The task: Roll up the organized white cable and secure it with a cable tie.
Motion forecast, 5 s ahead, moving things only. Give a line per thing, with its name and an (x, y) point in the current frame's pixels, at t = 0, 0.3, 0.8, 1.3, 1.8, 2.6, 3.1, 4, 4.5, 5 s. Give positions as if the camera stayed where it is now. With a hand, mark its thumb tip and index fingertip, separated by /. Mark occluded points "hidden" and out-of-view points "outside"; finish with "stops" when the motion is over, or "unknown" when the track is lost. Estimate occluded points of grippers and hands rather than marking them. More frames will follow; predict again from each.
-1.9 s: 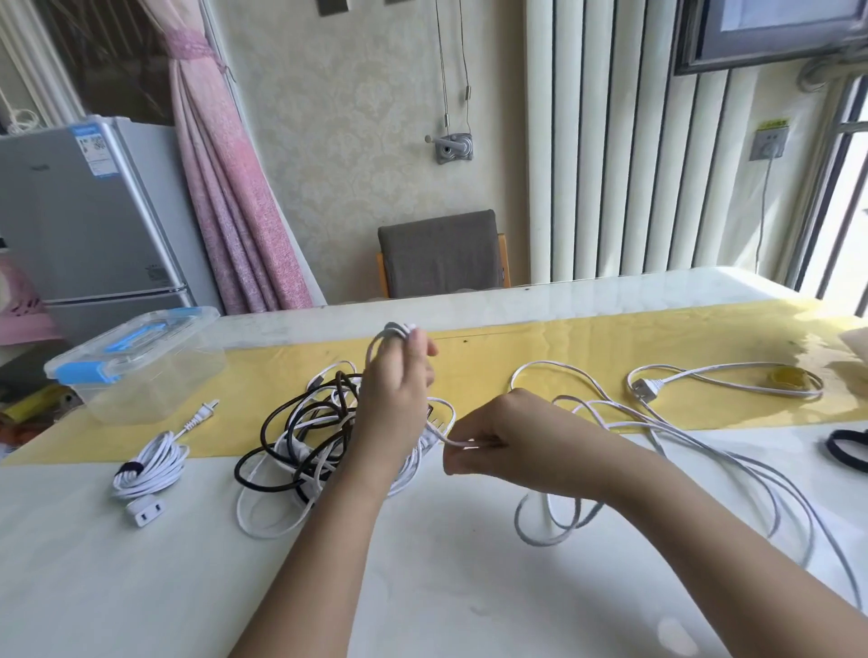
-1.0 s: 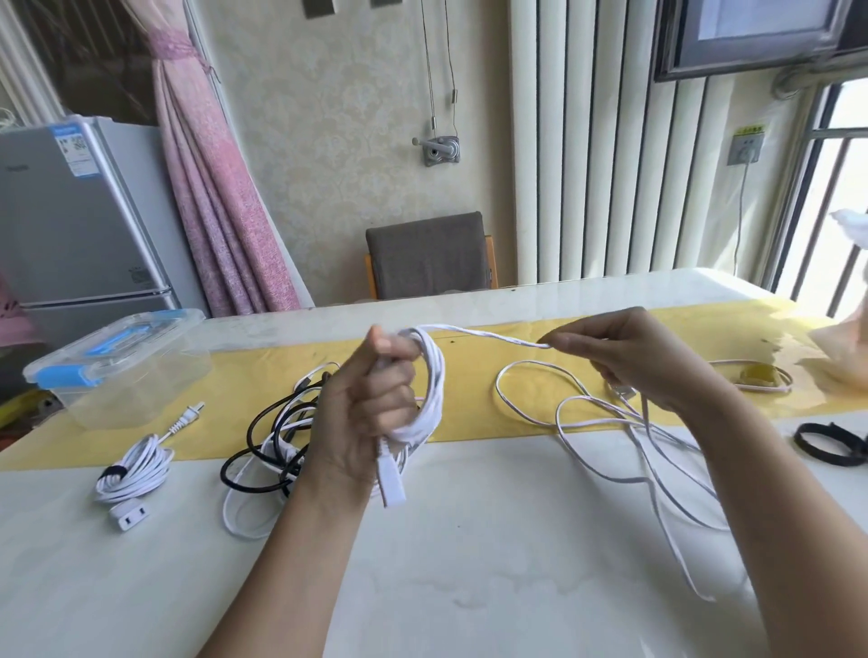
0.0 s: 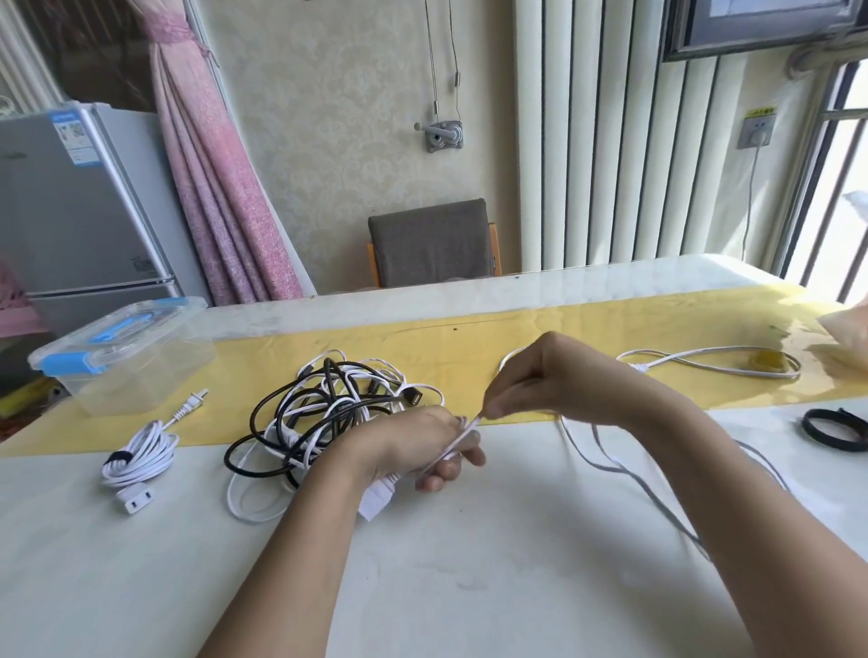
white extension cord: (427, 461) (455, 433) (406, 360) (398, 345) (466, 421) (383, 356) (371, 366) (443, 377) (387, 353) (466, 417)
left hand: (472, 424)/(472, 450) (474, 373)/(465, 429) (399, 313)/(409, 312) (429, 340)/(434, 358) (489, 375)/(499, 433) (370, 314)/(368, 334) (356, 307)/(378, 316) (438, 322)/(449, 357) (392, 320)/(410, 334) (482, 369)/(475, 436)
right hand: (476, 420)/(478, 424) (531, 340)/(526, 344) (466, 388)/(483, 395) (461, 394)/(453, 405) (549, 341)/(518, 337) (516, 312)/(497, 332) (467, 419)/(450, 432) (517, 334)/(505, 345) (440, 422)/(448, 424) (530, 346)/(502, 351)

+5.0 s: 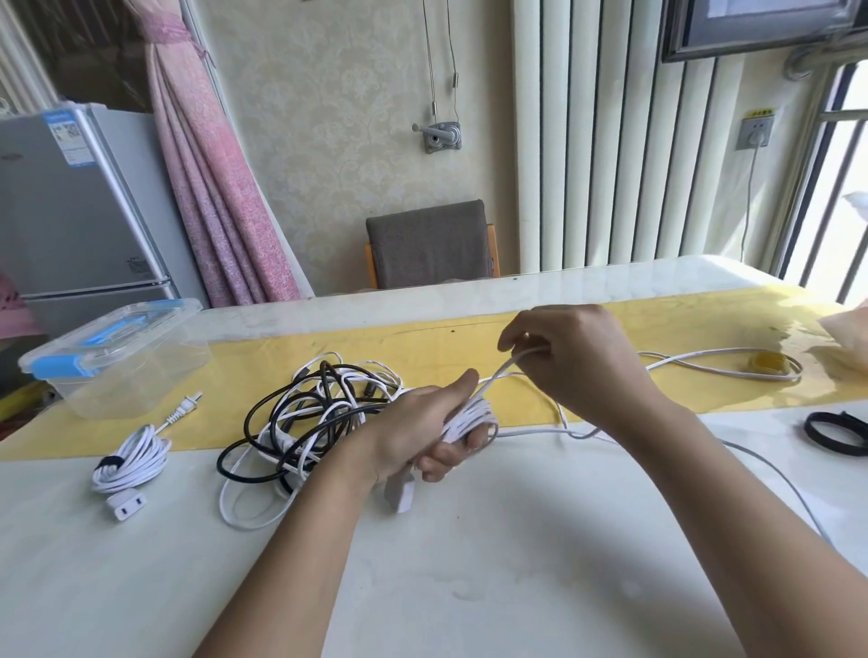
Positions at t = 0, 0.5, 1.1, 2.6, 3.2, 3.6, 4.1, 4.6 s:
white extension cord: (464, 421) (392, 350) (401, 353) (381, 336) (458, 417) (471, 428) (381, 372) (429, 373)
left hand: (480, 371)/(473, 441) (369, 301)/(378, 311) (404, 312)/(436, 337) (403, 323)/(420, 345) (471, 372)/(466, 437) (482, 351)/(496, 435) (333, 312)/(365, 305) (449, 359)/(451, 401)
right hand: (529, 348)/(501, 353) (541, 353)/(521, 360) (440, 428)/(484, 439) (438, 429)/(463, 439) (520, 364)/(497, 368) (584, 342)/(562, 344) (489, 412)/(474, 425) (489, 375)/(477, 391)

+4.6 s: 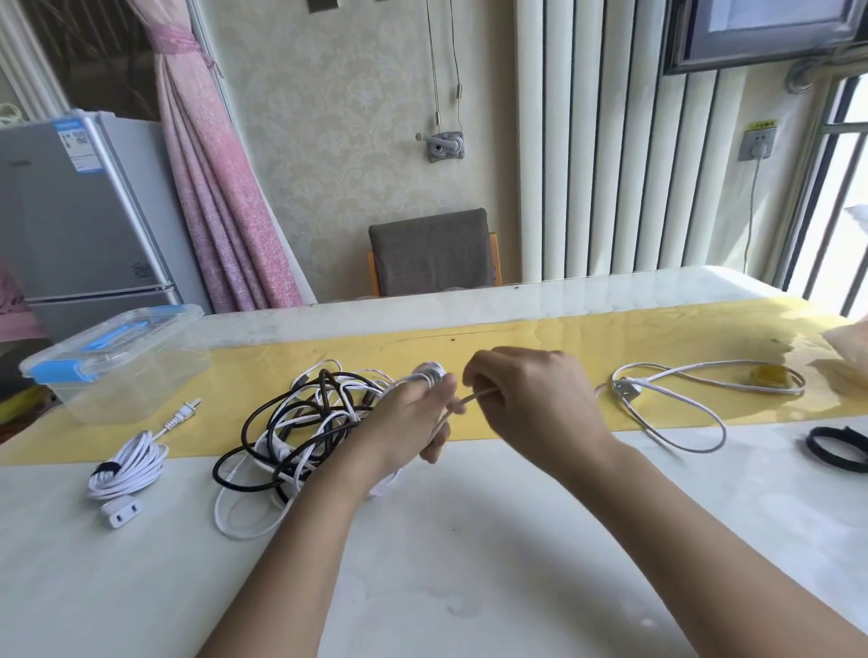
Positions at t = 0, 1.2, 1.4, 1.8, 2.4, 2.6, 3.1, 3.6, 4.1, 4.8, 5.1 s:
white extension cord: (427, 383) (361, 368) (369, 348) (462, 452) (376, 357) (376, 372) (440, 393) (478, 451) (384, 371) (401, 450) (385, 374)
yellow cable tie: (769, 376) (769, 376) (746, 368) (715, 370) (644, 375) (594, 381) (536, 465) (562, 515) stops
left hand: (447, 369)/(448, 411) (334, 313)/(373, 335) (399, 328)/(404, 371) (490, 388)/(476, 479) (345, 319)/(363, 315) (333, 318)/(366, 320) (470, 375)/(462, 424) (486, 366)/(498, 464) (369, 309)/(405, 348) (412, 396)/(418, 460) (368, 310)/(405, 336)
right hand: (487, 386)/(475, 402) (466, 433)/(460, 450) (455, 412)/(454, 438) (554, 342)/(527, 347) (522, 389)/(502, 402) (482, 412)/(463, 429) (508, 379)/(479, 390) (574, 346)/(547, 351) (556, 364)/(537, 374) (593, 339)/(569, 336) (545, 366)/(525, 375)

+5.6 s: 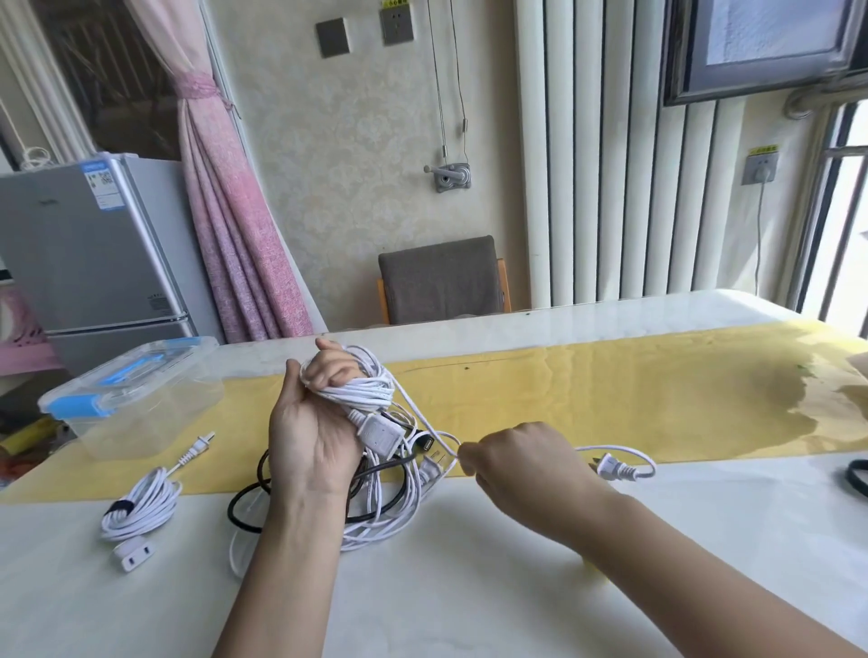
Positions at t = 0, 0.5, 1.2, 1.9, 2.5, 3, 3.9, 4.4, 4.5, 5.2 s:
white extension cord: (361, 387) (455, 399) (471, 426) (451, 414) (470, 426) (492, 444) (461, 417) (459, 418) (460, 418) (481, 426)
yellow cable tie: (593, 567) (593, 567) (593, 567) (593, 567) (593, 567) (593, 567) (485, 425) (473, 399) (468, 412) (464, 385)
left hand: (321, 349)/(344, 341) (486, 387)/(477, 440) (436, 352)/(462, 401) (456, 382)/(436, 413) (477, 382)/(463, 409) (504, 403)/(491, 417) (498, 417)/(486, 406) (470, 402)/(469, 403) (469, 402)/(465, 405) (471, 375)/(462, 426)
right hand: (495, 470)/(477, 471) (504, 428)/(479, 444) (503, 394)/(492, 406) (473, 394)/(451, 416) (483, 432)/(486, 442) outside/(524, 579) (477, 392)/(500, 413) (495, 402)/(473, 398) (494, 425)/(476, 426) (479, 431)/(516, 404)

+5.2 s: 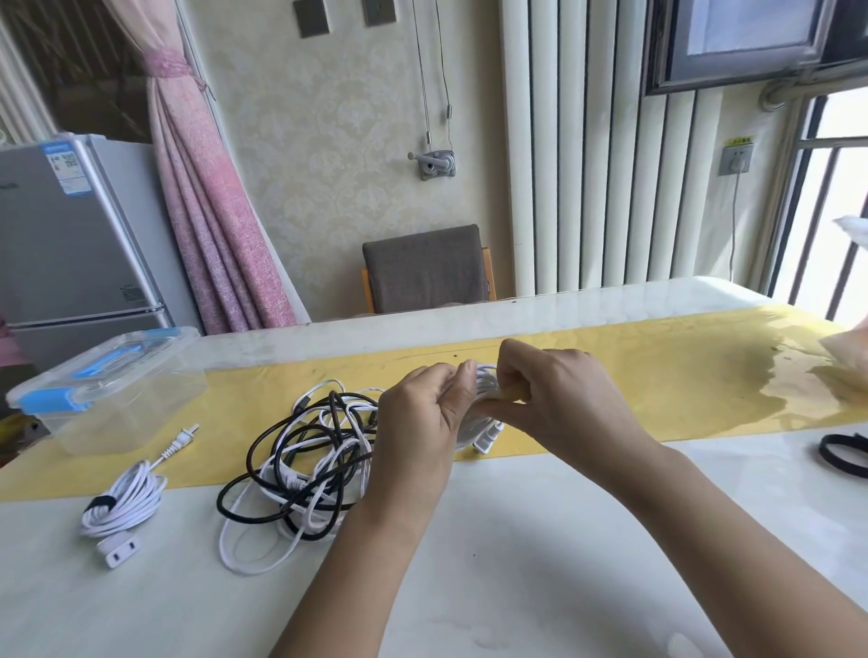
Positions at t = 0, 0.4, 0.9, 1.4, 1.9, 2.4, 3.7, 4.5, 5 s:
white extension cord: (477, 410) (477, 399) (469, 422) (456, 423) (469, 435) (479, 428) (481, 436) (488, 434) (459, 395)
yellow cable tie: (465, 368) (462, 353) (456, 352) (472, 397) (469, 387) (483, 379) (489, 388) (485, 356) (446, 356)
left hand: (466, 359)/(459, 410) (469, 356)/(465, 383) (458, 355)/(485, 386) (445, 355)/(439, 365) (462, 362)/(463, 361) (474, 361)/(477, 360) (488, 381)/(480, 381) (489, 383)/(492, 354) (447, 363)/(429, 328)
right hand: (474, 415)/(512, 387) (487, 399)/(493, 372) (461, 411)/(465, 369) (479, 410)/(504, 402) (469, 384)/(470, 395) (482, 369)/(490, 383) (499, 377)/(483, 371) (497, 356)/(492, 358) (473, 369)/(475, 375)

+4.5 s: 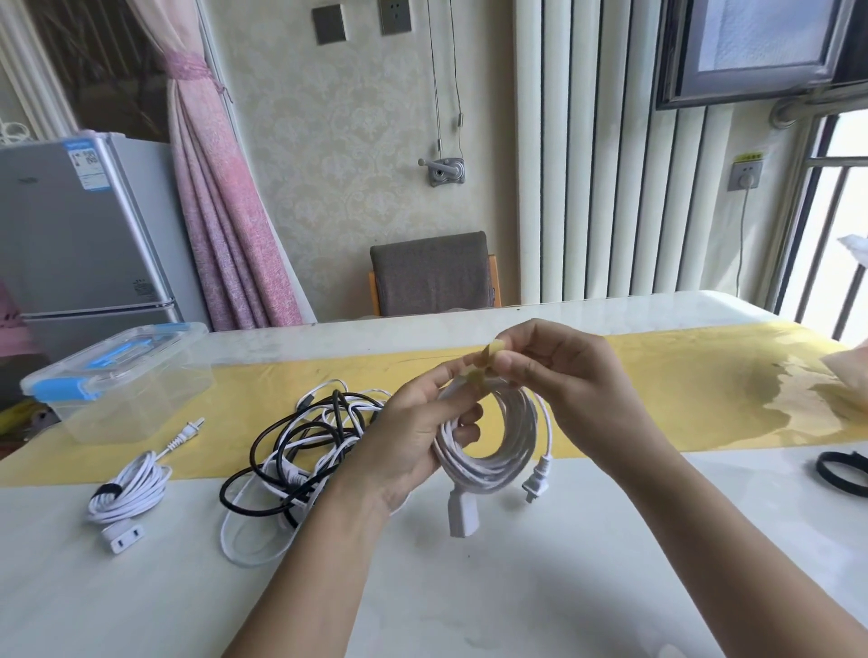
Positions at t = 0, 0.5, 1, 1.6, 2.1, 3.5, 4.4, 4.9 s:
white extension cord: (486, 437) (459, 398) (459, 412) (488, 442) (478, 415) (485, 415) (41, 408) (147, 461)
yellow cable tie: (486, 361) (448, 360) (454, 372) (471, 374) (490, 345) (501, 376) (45, 357) (133, 431)
left hand: (489, 387)/(492, 359) (448, 366)/(431, 331) (455, 362)/(463, 346) (479, 378)/(490, 378) (486, 377)/(483, 380) (474, 363)/(468, 373) (11, 390)/(47, 379) (131, 461)/(146, 455)
right hand: (496, 360)/(492, 363) (473, 373)/(474, 379) (452, 407)/(453, 380) (477, 384)/(485, 389) (485, 365)/(490, 367) (493, 356)/(477, 372) (453, 460)/(455, 443) (453, 463)/(453, 444)

